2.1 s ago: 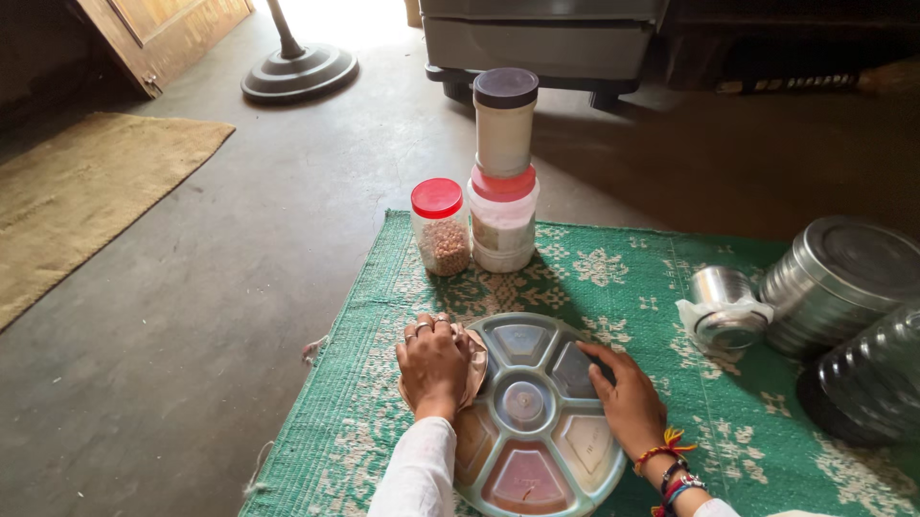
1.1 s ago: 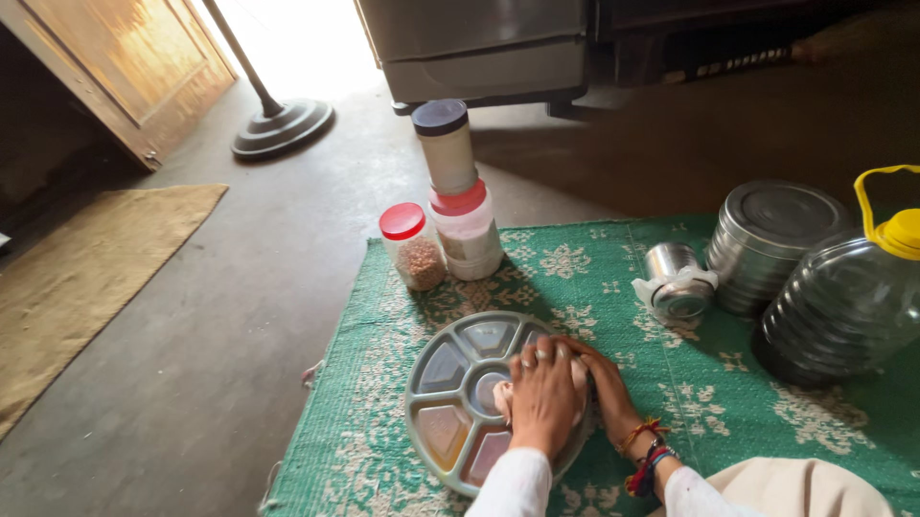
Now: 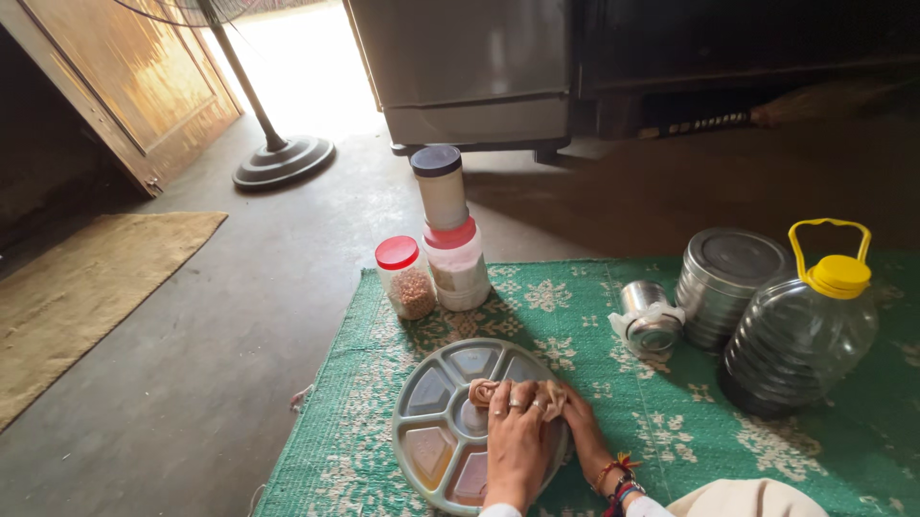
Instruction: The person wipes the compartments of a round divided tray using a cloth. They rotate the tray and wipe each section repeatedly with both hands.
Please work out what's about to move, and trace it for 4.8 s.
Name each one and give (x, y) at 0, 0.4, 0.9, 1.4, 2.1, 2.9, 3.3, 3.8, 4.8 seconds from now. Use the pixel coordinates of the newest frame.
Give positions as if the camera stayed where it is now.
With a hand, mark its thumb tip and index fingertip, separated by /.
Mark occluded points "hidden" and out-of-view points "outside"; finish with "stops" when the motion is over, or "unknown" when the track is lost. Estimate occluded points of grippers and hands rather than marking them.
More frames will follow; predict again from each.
small beige cloth: (517, 396) (516, 400) (524, 381) (504, 375) (497, 420) (486, 354) (489, 353) (494, 425) (430, 365)
left hand: (548, 419)/(547, 392) (527, 413)/(535, 390) (534, 367)/(517, 348) (507, 342)/(499, 324) (513, 427)/(505, 386) (497, 335)/(483, 321) (497, 346)/(487, 332) (525, 463)/(528, 418) (392, 415)/(380, 406)
right hand: (559, 398)/(547, 385) (566, 397)/(551, 381) (563, 405)/(562, 389) (558, 401)/(546, 385) (556, 392)/(553, 374) (559, 395)/(553, 375) (556, 392)/(552, 371) (554, 423)/(548, 376) (414, 337)/(419, 327)

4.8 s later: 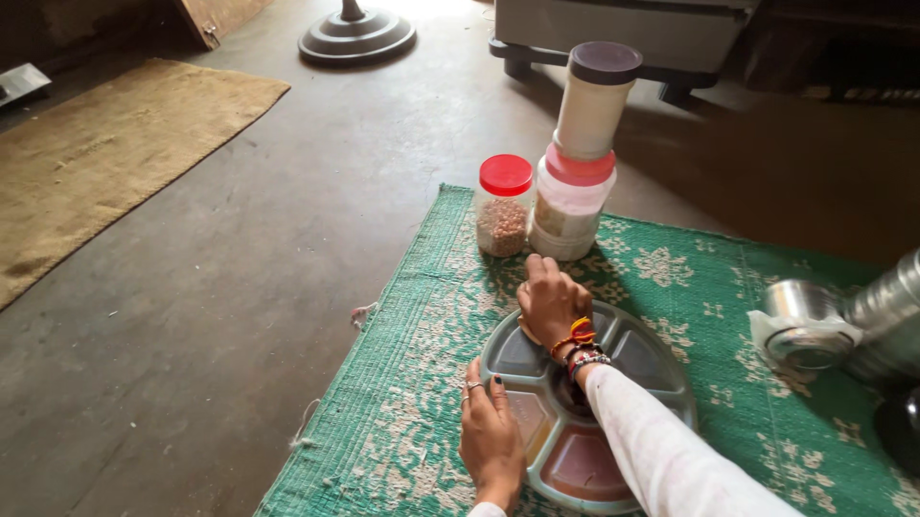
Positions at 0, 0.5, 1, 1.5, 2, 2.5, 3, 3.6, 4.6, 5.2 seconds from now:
small beige cloth: (535, 323) (525, 389) (525, 379) (526, 369) (526, 360) (540, 467) (522, 421) (503, 374) (544, 286) (534, 342)
round divided spice tray: (586, 401) (578, 400) (594, 401) (583, 399) (592, 403) (587, 397) (586, 394) (577, 393) (572, 389) (566, 392)
left hand: (495, 377)/(473, 359) (476, 381)/(473, 361) (453, 381)/(488, 378) (481, 385)/(481, 378) (483, 376)/(484, 375) (479, 388)/(485, 374) (479, 375)/(483, 372) (477, 373)/(476, 363) (470, 391)/(473, 372) (464, 388)/(471, 372)
right hand: (522, 286)/(531, 276) (516, 400)/(525, 380) (488, 436)/(496, 422) (493, 287)/(501, 286) (521, 366)/(525, 353) (539, 474)/(543, 457) (495, 322)/(495, 316) (500, 370)/(507, 351) (534, 268)/(543, 263) (524, 345)/(532, 335)

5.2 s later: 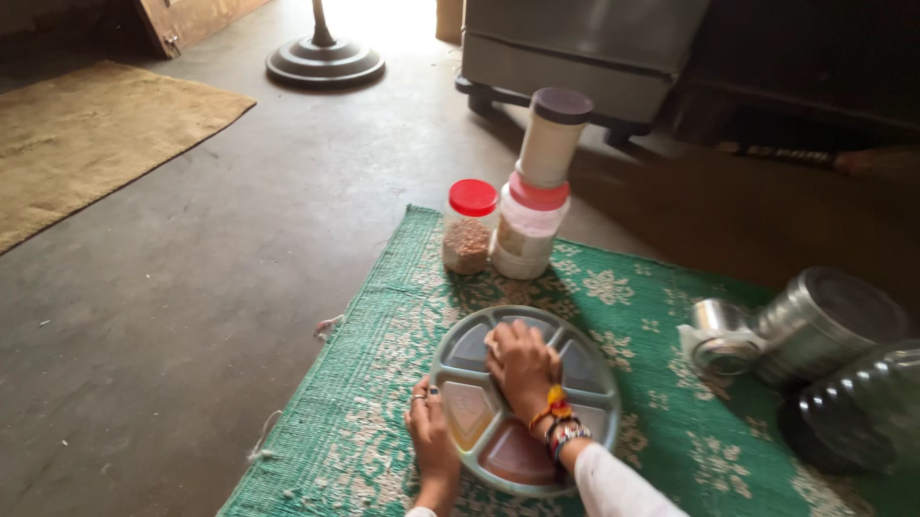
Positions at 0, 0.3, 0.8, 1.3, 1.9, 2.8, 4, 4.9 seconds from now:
small beige cloth: (497, 349) (504, 455) (511, 356) (521, 291) (531, 450) (551, 307) (472, 379) (483, 447)
right hand: (488, 352)/(495, 342) (496, 470)/(506, 450) (510, 343)/(512, 342) (514, 282)/(521, 278) (522, 460)/(526, 443) (551, 294)/(557, 289) (462, 374)/(469, 367) (473, 470)/(479, 449)

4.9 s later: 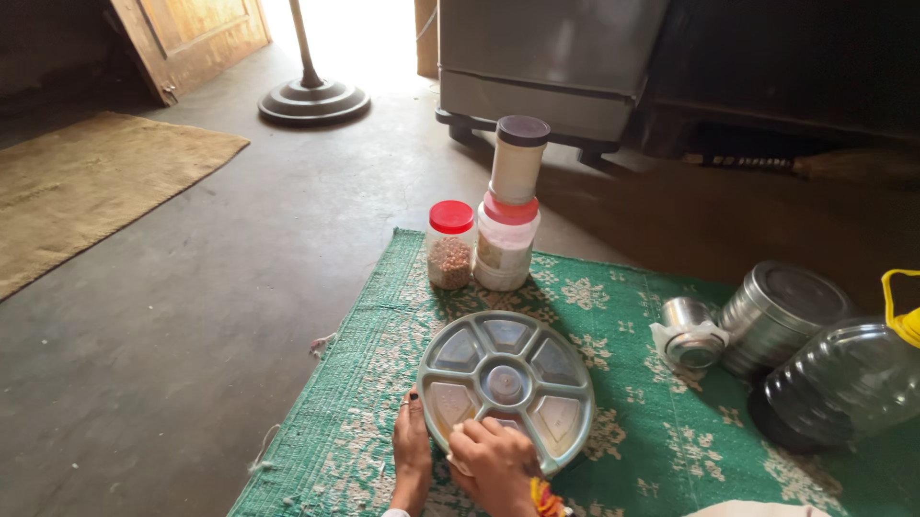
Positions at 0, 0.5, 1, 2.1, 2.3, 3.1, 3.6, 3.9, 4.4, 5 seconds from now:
small beige cloth: (460, 442) hidden hidden hidden hidden (475, 451) (478, 408) (480, 386) (482, 353) (503, 381)
round divided spice tray: (505, 389) (509, 394) (511, 397) (510, 394) (502, 388) (505, 397) (504, 394) (501, 390) (496, 395) (479, 391)
left hand: (411, 394)/(427, 387) (408, 385)/(413, 382) (411, 386)/(422, 388) (419, 387)/(423, 393) (413, 388)/(418, 393) (418, 394)/(422, 394) (416, 393)/(415, 389) (416, 391)/(419, 392) (417, 393)/(414, 379) (400, 389)/(404, 391)
right hand: (451, 464)/(456, 444) (423, 372)/(425, 371) (411, 348)/(420, 344) (430, 335)/(435, 337) (422, 307)/(429, 309) (476, 459)/(486, 450) (473, 317)/(480, 320) (459, 292)/(465, 294) (476, 353)/(473, 356) (500, 391)/(508, 383)

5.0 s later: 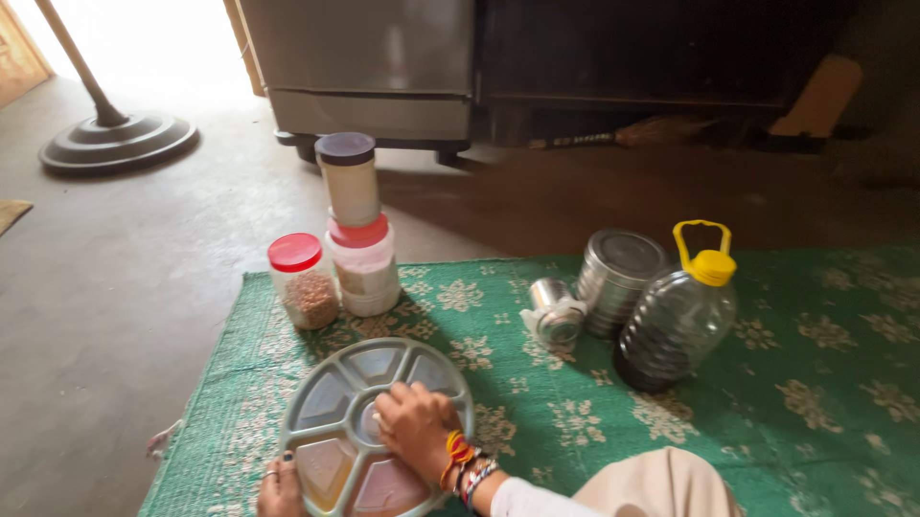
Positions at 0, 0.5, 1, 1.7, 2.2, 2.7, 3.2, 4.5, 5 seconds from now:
small beige cloth: (381, 416) (364, 327) (358, 347) (406, 393) (396, 320) (412, 372) (392, 460) (323, 436) hidden
round divided spice tray: (378, 424) (387, 422) (383, 422) (381, 423) (376, 410) (377, 413) (384, 410) stops
left hand: (286, 453)/(295, 452) (293, 457)/(292, 451) (286, 453)/(286, 444) (282, 463)/(262, 441) (280, 457)/(276, 430) (280, 457)/(277, 430) (292, 460)/(295, 447) (292, 461)/(292, 444) (279, 462)/(303, 443)
right hand: (380, 428)/(386, 417) (356, 328)/(364, 321) (352, 346)/(358, 338) (405, 404)/(410, 395) (387, 314)/(395, 313) (409, 375)/(412, 361) (382, 469)/(389, 455) (320, 431)/(325, 424) (323, 497)/(331, 483)

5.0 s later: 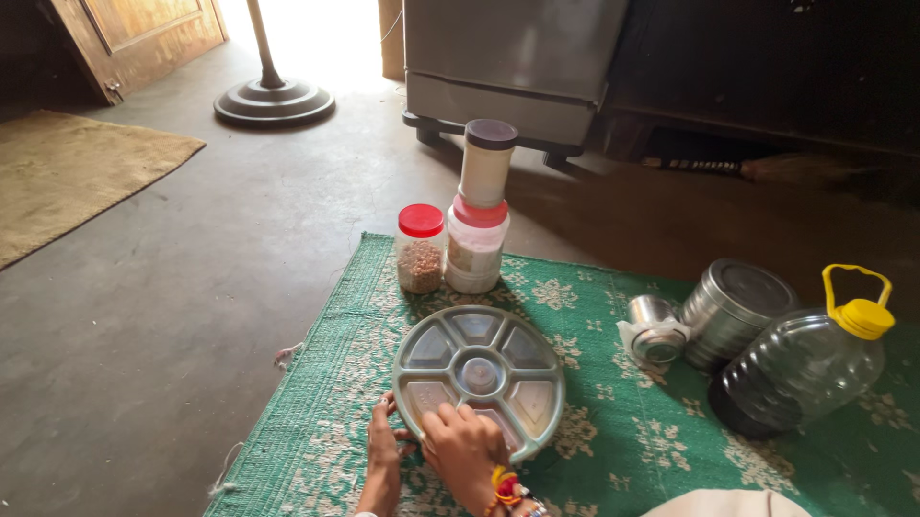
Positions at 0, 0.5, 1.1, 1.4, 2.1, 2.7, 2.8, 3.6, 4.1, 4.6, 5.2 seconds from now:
small beige cloth: hidden hidden hidden (423, 430) hidden hidden hidden hidden hidden hidden (451, 413)
left hand: (381, 403)/(398, 394) (388, 399)/(406, 397) (392, 404)/(408, 401) (383, 407)/(402, 410) (402, 396)/(400, 394) (409, 399)/(407, 394) (415, 397)/(407, 380) (397, 403)/(409, 391) (399, 401)/(397, 399) (398, 403)/(395, 399) (404, 398)/(411, 394)
right hand: (424, 442)/(434, 432) (384, 327)/(390, 327) (367, 354)/(377, 354) (413, 430)/(425, 424) (404, 338)/(412, 335) (400, 307)/(408, 306) (401, 319)/(405, 319) (419, 398)/(427, 391) (399, 309)/(409, 306) (398, 322)/(405, 320) (447, 410)/(453, 404)

